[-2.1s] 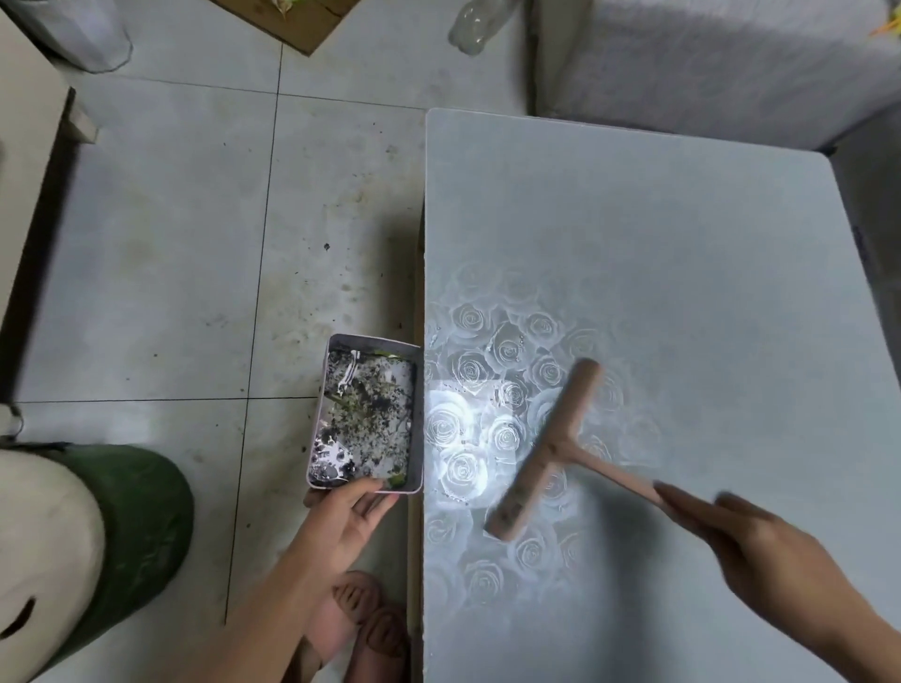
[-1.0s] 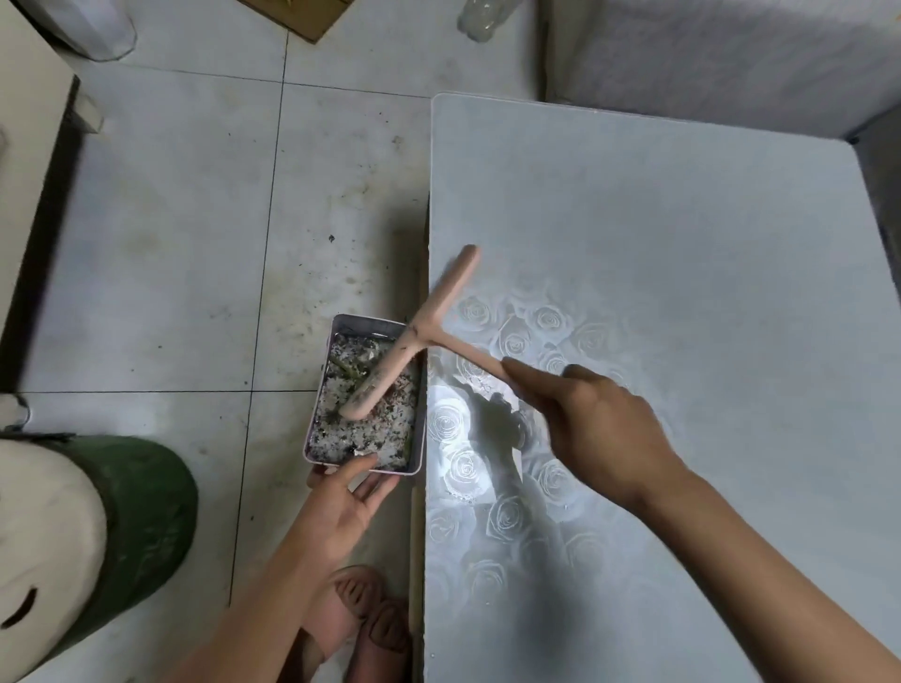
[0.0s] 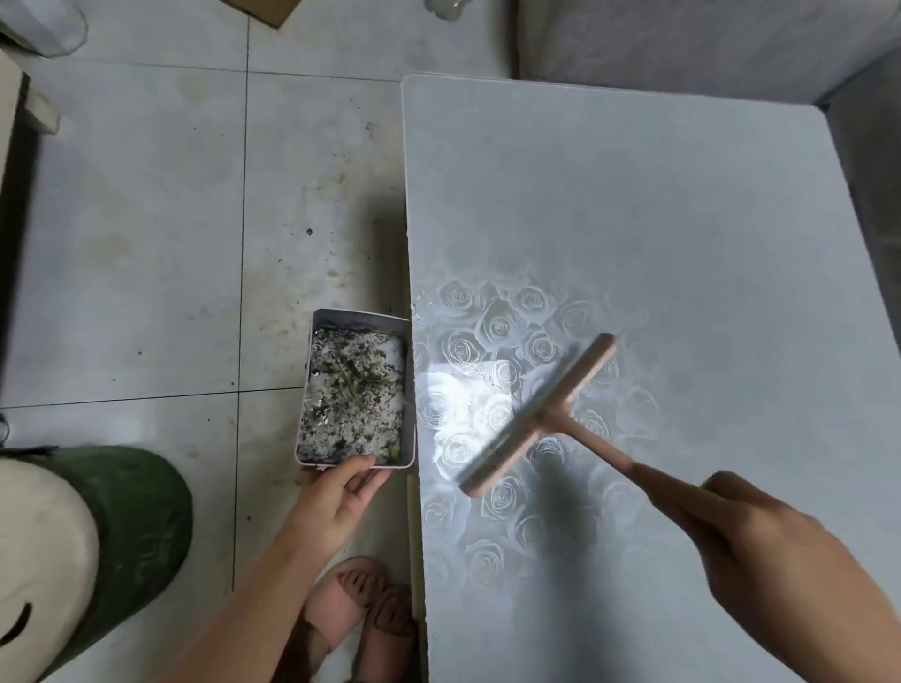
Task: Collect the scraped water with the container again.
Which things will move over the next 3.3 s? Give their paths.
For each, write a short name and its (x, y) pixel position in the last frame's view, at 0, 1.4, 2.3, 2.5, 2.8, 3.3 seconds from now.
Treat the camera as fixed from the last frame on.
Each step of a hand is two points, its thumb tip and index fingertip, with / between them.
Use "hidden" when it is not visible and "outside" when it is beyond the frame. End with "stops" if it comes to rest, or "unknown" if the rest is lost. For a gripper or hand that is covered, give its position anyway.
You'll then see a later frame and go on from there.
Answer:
purple rectangular tin container: (356, 389) (350, 310) (351, 234) (349, 214) (352, 176) (353, 154)
pink squeegee: (563, 421) (446, 189) (536, 108) (550, 124) (443, 74) (546, 109)
left hand: (374, 461)/(363, 442) (365, 375)/(350, 361) (365, 292)/(350, 276) (364, 273)/(357, 251) (366, 242)/(361, 213) (363, 212)/(354, 193)
right hand: (664, 514)/(616, 441) (531, 259)/(496, 226) (639, 134)/(605, 105) (618, 143)/(580, 124) (515, 105)/(484, 85) (622, 134)/(589, 100)

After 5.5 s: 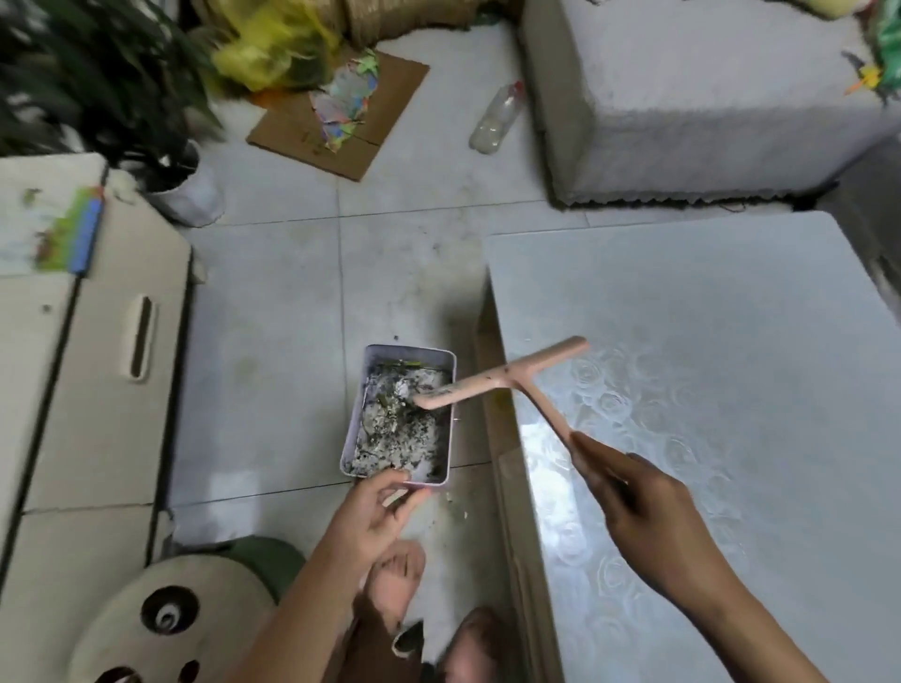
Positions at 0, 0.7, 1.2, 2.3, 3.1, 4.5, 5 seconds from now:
purple rectangular tin container: (401, 415) (348, 424) (571, 410) (656, 288) (590, 248) (525, 221) (496, 205)
pink squeegee: (524, 383) (623, 513) (816, 677) (782, 281) (731, 241) (616, 238) (585, 217)
left hand: (406, 473)/(406, 466) (293, 494)/(311, 474) (523, 442)/(548, 447) (623, 260)/(630, 249) (553, 216)/(563, 213) (485, 200)/(493, 195) (454, 191)/(464, 187)
right hand: (583, 470)/(560, 432) outside/(668, 625) outside (797, 328)/(779, 300) (775, 279)/(732, 227) (641, 281)/(620, 229) (611, 255)/(590, 212)

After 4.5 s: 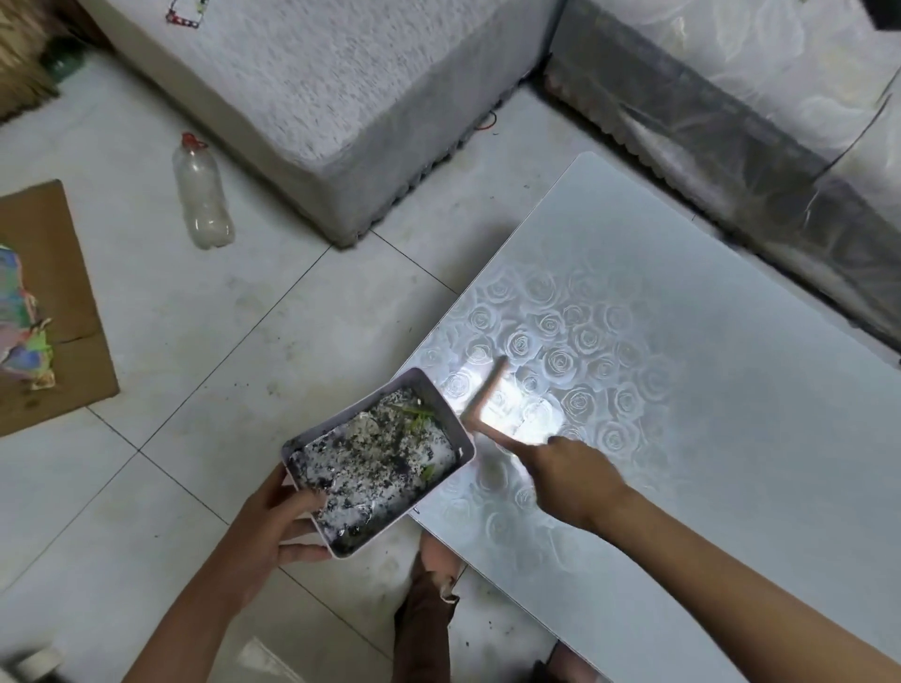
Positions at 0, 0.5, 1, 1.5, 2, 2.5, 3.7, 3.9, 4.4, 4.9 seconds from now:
purple rectangular tin container: (379, 462) (334, 468) (304, 476) (294, 484) (348, 486) (439, 455) (624, 514) (640, 537) (633, 586) (602, 581)
pink squeegee: (481, 427) (436, 428) (395, 404) (403, 426) (442, 434) (546, 463) (811, 635) outside (834, 655) (755, 590)
left hand: (324, 500)/(321, 460) (281, 519)/(283, 483) (250, 529)/(257, 498) (236, 537)/(245, 501) (287, 529)/(300, 498) (384, 488)/(392, 458) (593, 568)/(605, 563) (611, 594)/(623, 592) (610, 645)/(620, 641) (580, 638)/(586, 637)
right hand: (540, 462)/(478, 415) (495, 459)/(436, 415) (433, 423)/(378, 382) (477, 459)/(421, 417) (499, 464)/(442, 419) (580, 499)/(537, 447) outside/(898, 676) outside outside (848, 636)/(810, 603)

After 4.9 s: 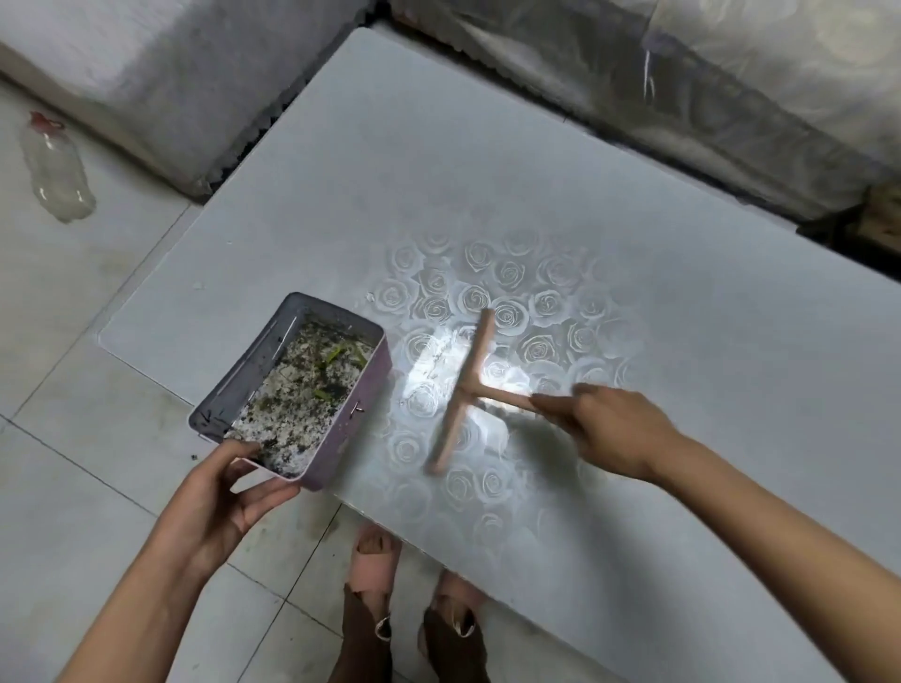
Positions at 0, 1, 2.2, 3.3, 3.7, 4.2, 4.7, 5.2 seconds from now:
purple rectangular tin container: (293, 391) (217, 398) (181, 398) (61, 394) (3, 401) outside outside (16, 347)
pink squeegee: (480, 390) (521, 377) (328, 387) (187, 274) (114, 278) (82, 296) (107, 330) (123, 306)
left hand: (260, 446)/(265, 443) (192, 455)/(194, 448) (148, 450)/(157, 429) (15, 452)/(23, 437) outside outside outside outside
right hand: (568, 416)/(539, 394) (601, 390)/(573, 372) (413, 403)/(393, 376) (242, 288)/(242, 281) (153, 285)/(178, 290) (133, 310)/(129, 302) (148, 351)/(144, 345) (170, 331)/(173, 327)

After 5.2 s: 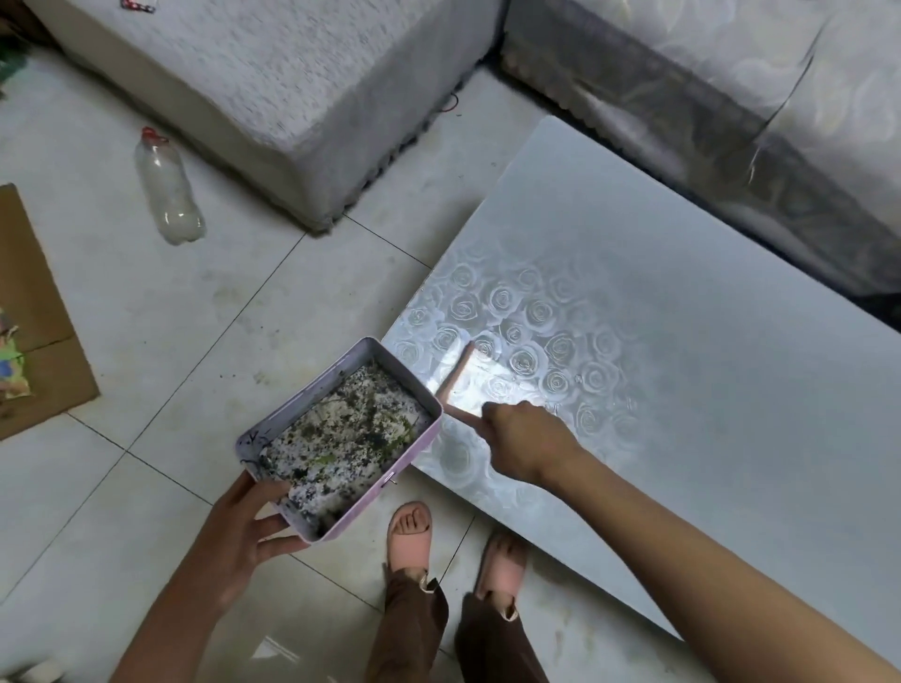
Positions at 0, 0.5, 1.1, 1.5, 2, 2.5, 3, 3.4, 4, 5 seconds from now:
purple rectangular tin container: (341, 439) (389, 445) (448, 454) (516, 458) (568, 457) (628, 511) (711, 580) (712, 598) (622, 555) (491, 525)
pink squeegee: (452, 410) (474, 381) (698, 471) (663, 523) (774, 649) outside outside (793, 621) (750, 559) (670, 475)
left hand: (286, 486)/(293, 463) (336, 493)/(348, 471) (407, 508)/(409, 477) (493, 515)/(484, 483) (540, 508)/(539, 480) (601, 567)/(599, 549) (674, 633)/(716, 665) (681, 653)/(727, 676) (613, 617)/(633, 615) (497, 593)/(494, 564)
right hand: (505, 438)/(512, 437) (504, 405)/(504, 402) (785, 547)/(769, 534) (738, 604)/(719, 575) outside outside outside outside/(824, 669) (811, 605)/(792, 590) (727, 518)/(718, 512)

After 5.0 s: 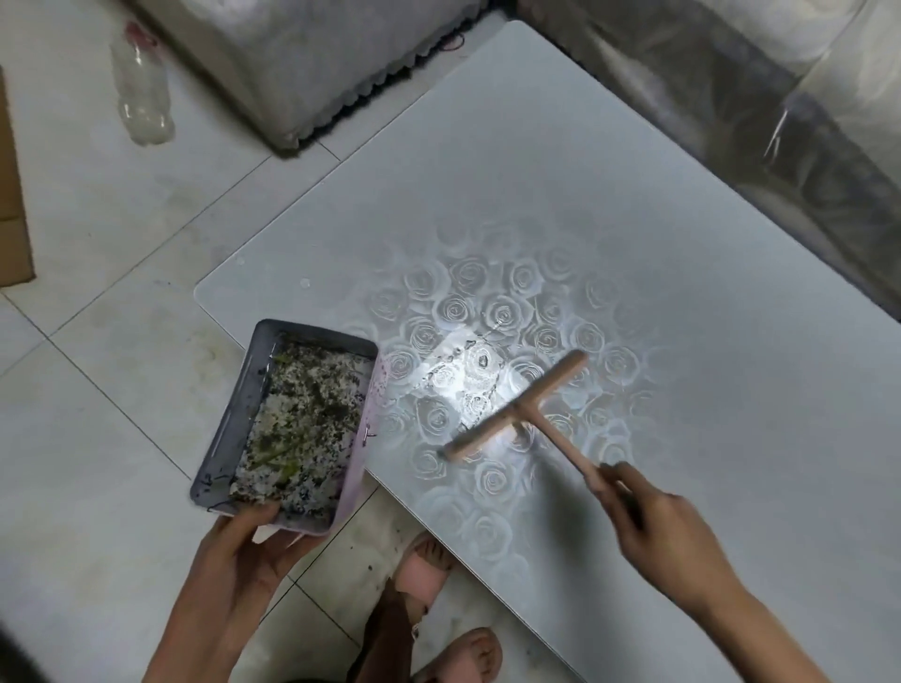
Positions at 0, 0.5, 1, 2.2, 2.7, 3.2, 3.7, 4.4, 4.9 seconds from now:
purple rectangular tin container: (291, 428) (224, 446) (241, 438) (355, 315) (313, 315) (254, 281) (257, 219) (280, 183) (234, 242)
pink squeegee: (535, 417) (438, 403) (538, 370) (513, 248) (458, 253) (447, 237) (478, 27) (484, 67) (326, 107)
left hand: (272, 506)/(277, 471) (191, 527)/(194, 484) (231, 520)/(223, 481) (362, 372)/(360, 348) (320, 368)/(318, 353) (246, 335)/(244, 316) (233, 260)/(227, 243) (250, 224)/(244, 202) (193, 284)/(181, 256)
right hand: (586, 475)/(585, 470) (475, 474)/(478, 477) (630, 395)/(615, 387) (579, 210)/(576, 213) (515, 195)/(511, 197) (492, 163)/(487, 166) (512, 29)/(500, 48) (515, 106)/(481, 76) (372, 134)/(311, 89)

